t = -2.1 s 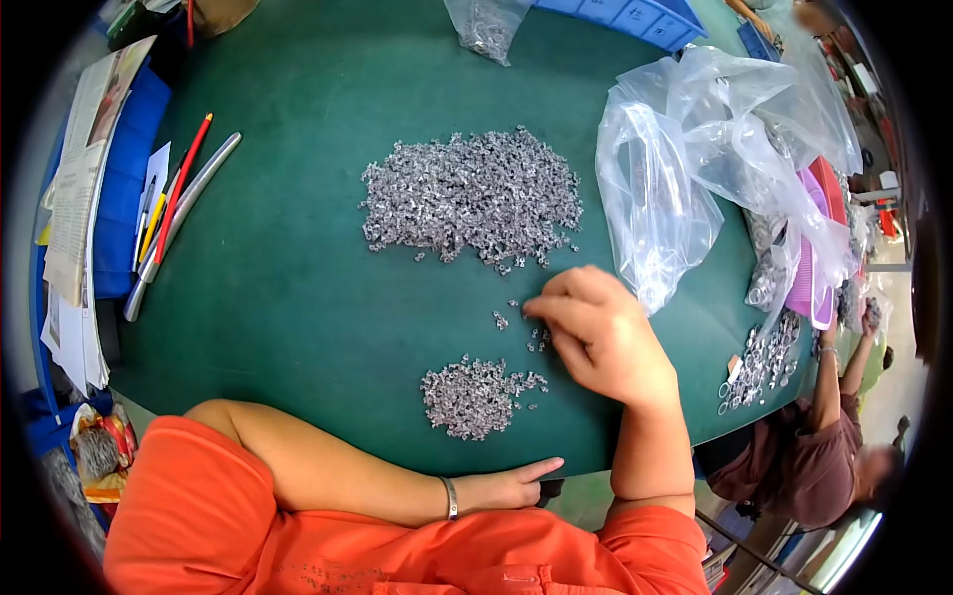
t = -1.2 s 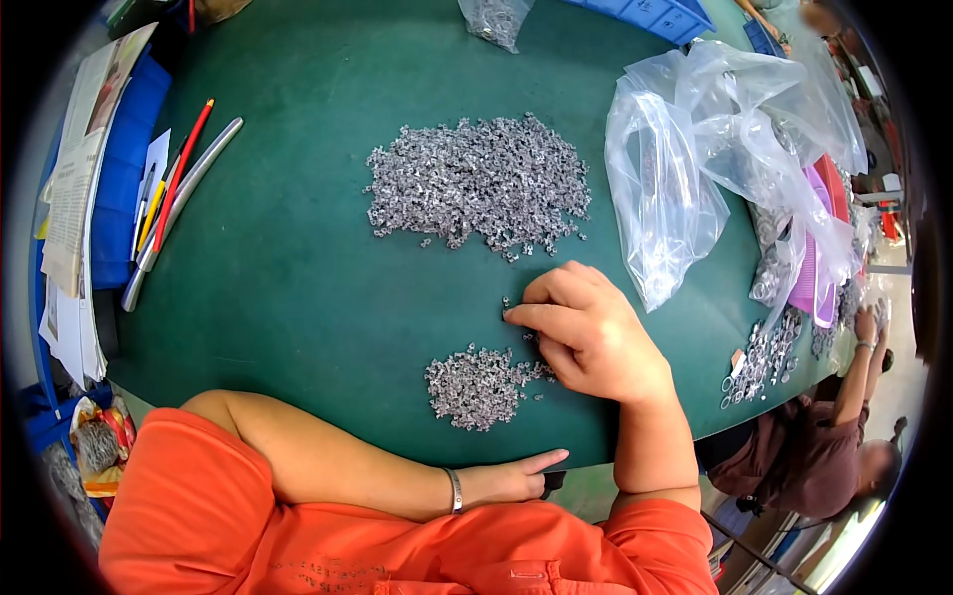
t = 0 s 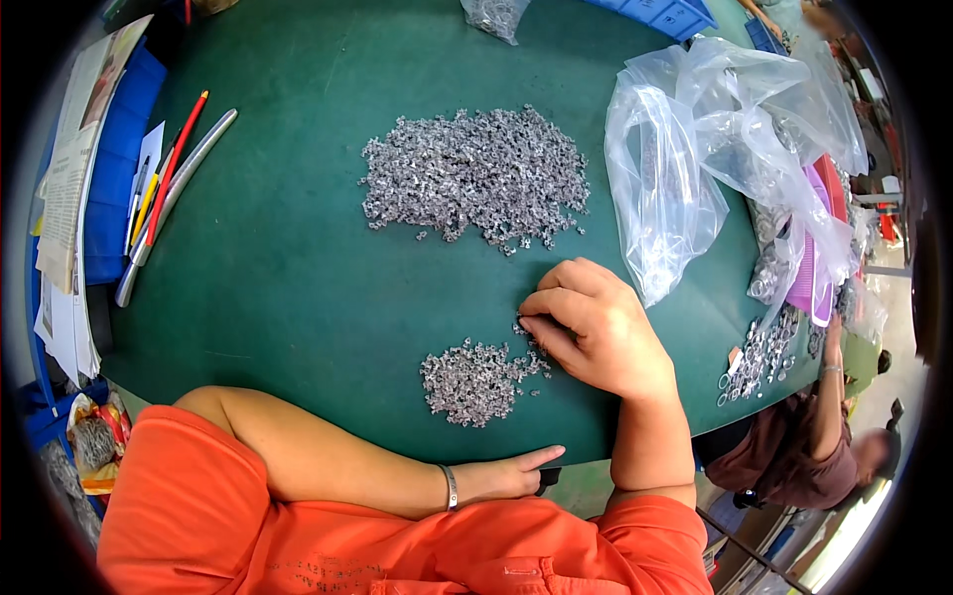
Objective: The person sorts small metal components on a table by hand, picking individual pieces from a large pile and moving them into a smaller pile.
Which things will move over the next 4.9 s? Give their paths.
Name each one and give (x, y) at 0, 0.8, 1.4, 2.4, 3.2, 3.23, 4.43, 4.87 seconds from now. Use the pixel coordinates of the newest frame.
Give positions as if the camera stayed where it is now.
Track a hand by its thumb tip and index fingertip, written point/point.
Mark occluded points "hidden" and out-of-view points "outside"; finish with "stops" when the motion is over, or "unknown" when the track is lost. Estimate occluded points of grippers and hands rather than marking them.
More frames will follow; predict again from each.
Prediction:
small metal component: (520, 318) (516, 316) (539, 273) hidden hidden hidden hidden hidden
small metal component: hidden hidden hidden hidden (545, 283) (545, 285) (560, 302) (546, 287)
left hand: (524, 492)/(517, 500) (525, 490)/(516, 497) (518, 479)/(511, 483) (527, 486)/(545, 487) (520, 492)/(520, 497) stops
right hand: (531, 324)/(531, 310) (534, 324)/(528, 310) (542, 279)/(570, 281) (529, 295)/(498, 275) (570, 291)/(561, 280) (567, 292)/(561, 281) (569, 305)/(566, 295) (562, 289)/(559, 283)

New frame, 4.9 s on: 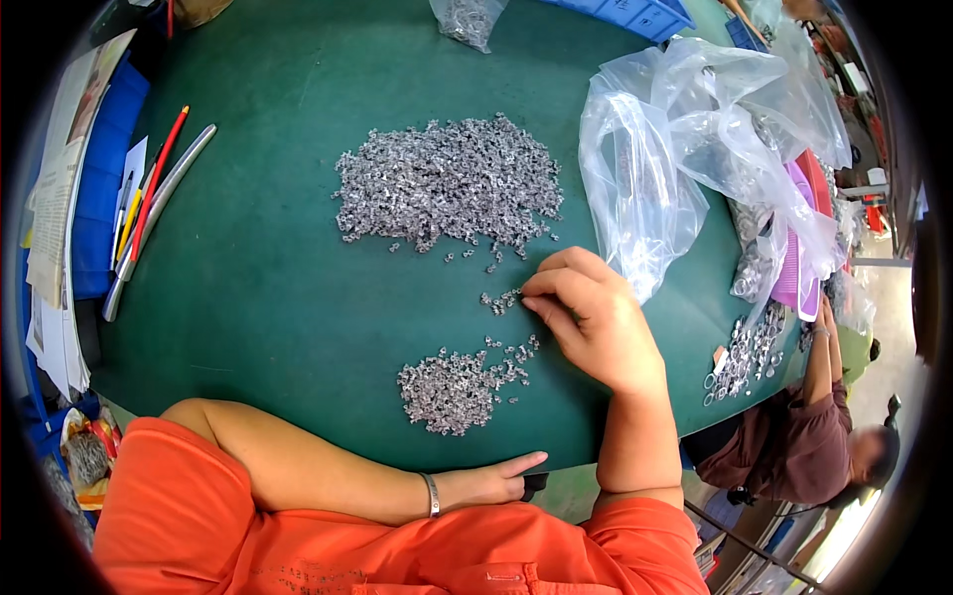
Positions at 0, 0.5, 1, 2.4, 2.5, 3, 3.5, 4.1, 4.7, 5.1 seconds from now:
right hand: (538, 296)/(535, 289) (546, 307)/(529, 292) (550, 297)/(535, 287) (546, 300)/(533, 294) (543, 302)/(529, 295) (534, 302)/(529, 290) (514, 306)/(505, 297) (531, 315)/(512, 306) (533, 303)/(518, 293) (499, 296)/(495, 282)

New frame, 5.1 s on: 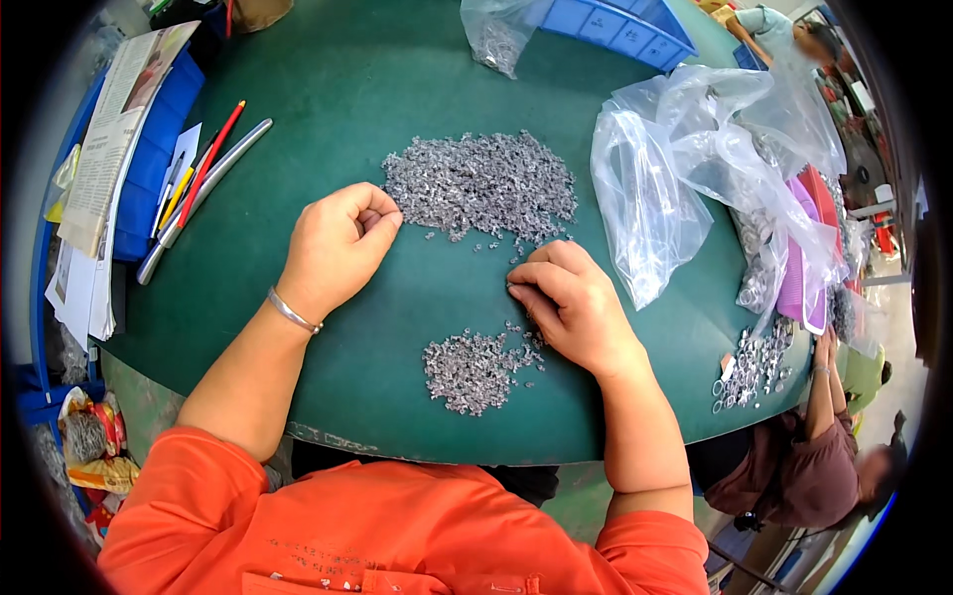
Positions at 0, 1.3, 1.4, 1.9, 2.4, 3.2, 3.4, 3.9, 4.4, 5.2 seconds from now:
right hand: (518, 291)/(515, 277) (543, 283)/(545, 275) (543, 282)/(546, 274) (556, 276)/(558, 267) (561, 278)/(559, 270) (529, 298)/(522, 288) (517, 302)/(494, 280) (568, 270)/(537, 246) (543, 299)/(540, 287) (546, 304)/(541, 294)

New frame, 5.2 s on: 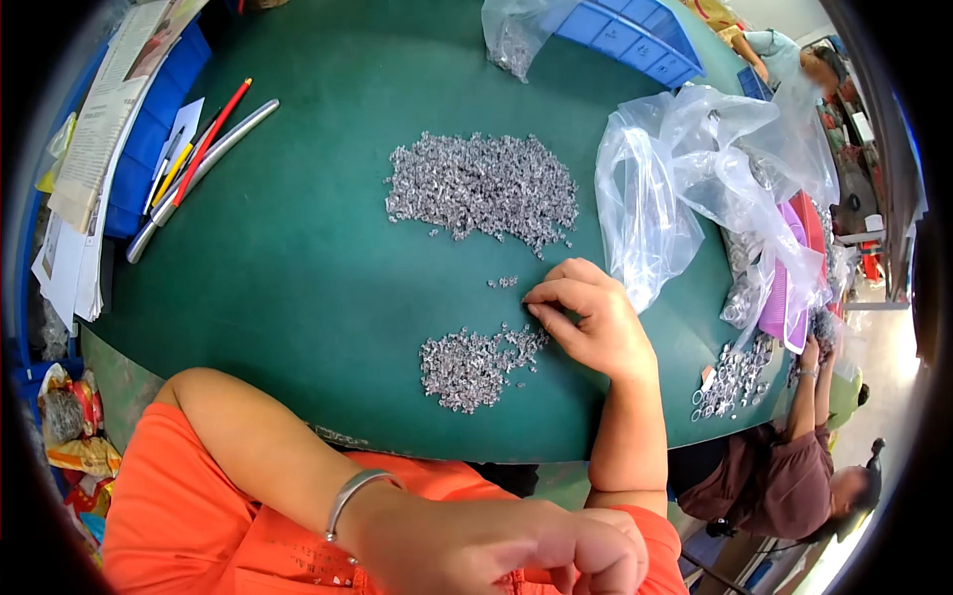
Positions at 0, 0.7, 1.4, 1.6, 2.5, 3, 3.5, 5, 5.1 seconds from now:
left hand: outside outside (631, 567)/(609, 564) (542, 480)/(537, 472) (513, 463)/(523, 451) stops
right hand: (542, 307)/(538, 296) (535, 287)/(530, 274) (554, 279)/(546, 266) (559, 280)/(552, 267) (524, 291)/(518, 274) (513, 287)/(516, 280) (529, 340)/(493, 327) (529, 287)/(529, 277) (540, 283)/(539, 274)

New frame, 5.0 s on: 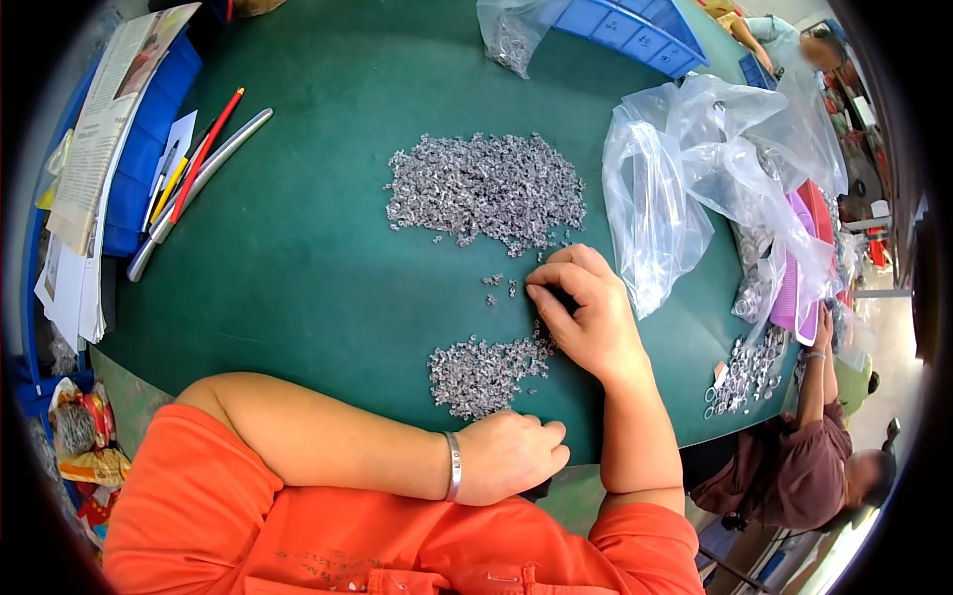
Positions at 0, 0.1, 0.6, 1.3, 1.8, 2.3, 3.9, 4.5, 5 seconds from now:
left hand: (530, 470)/(535, 458) (529, 470)/(534, 458) (534, 470)/(538, 457) outside/(635, 586) unknown
right hand: (536, 291)/(536, 281) (547, 287)/(546, 278) (553, 286)/(547, 274) (529, 295)/(526, 282) (526, 306)/(528, 297) (550, 307)/(536, 296) (524, 319)/(509, 309) (535, 294)/(530, 286) (533, 293)/(527, 282)

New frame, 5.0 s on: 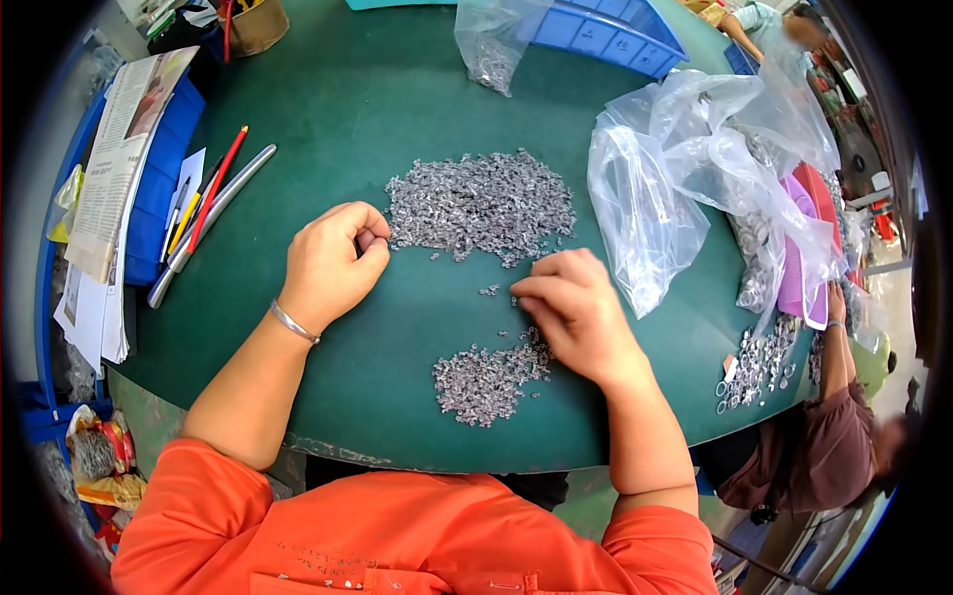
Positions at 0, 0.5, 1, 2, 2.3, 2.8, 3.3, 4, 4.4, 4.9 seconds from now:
right hand: (532, 301)/(524, 290) (531, 300)/(525, 290) (562, 285)/(558, 277) (529, 300)/(521, 286) (532, 298)/(530, 286) (514, 312)/(507, 302) (539, 341)/(520, 332) (554, 290)/(530, 267) (553, 284)/(548, 275) (538, 300)/(527, 290)

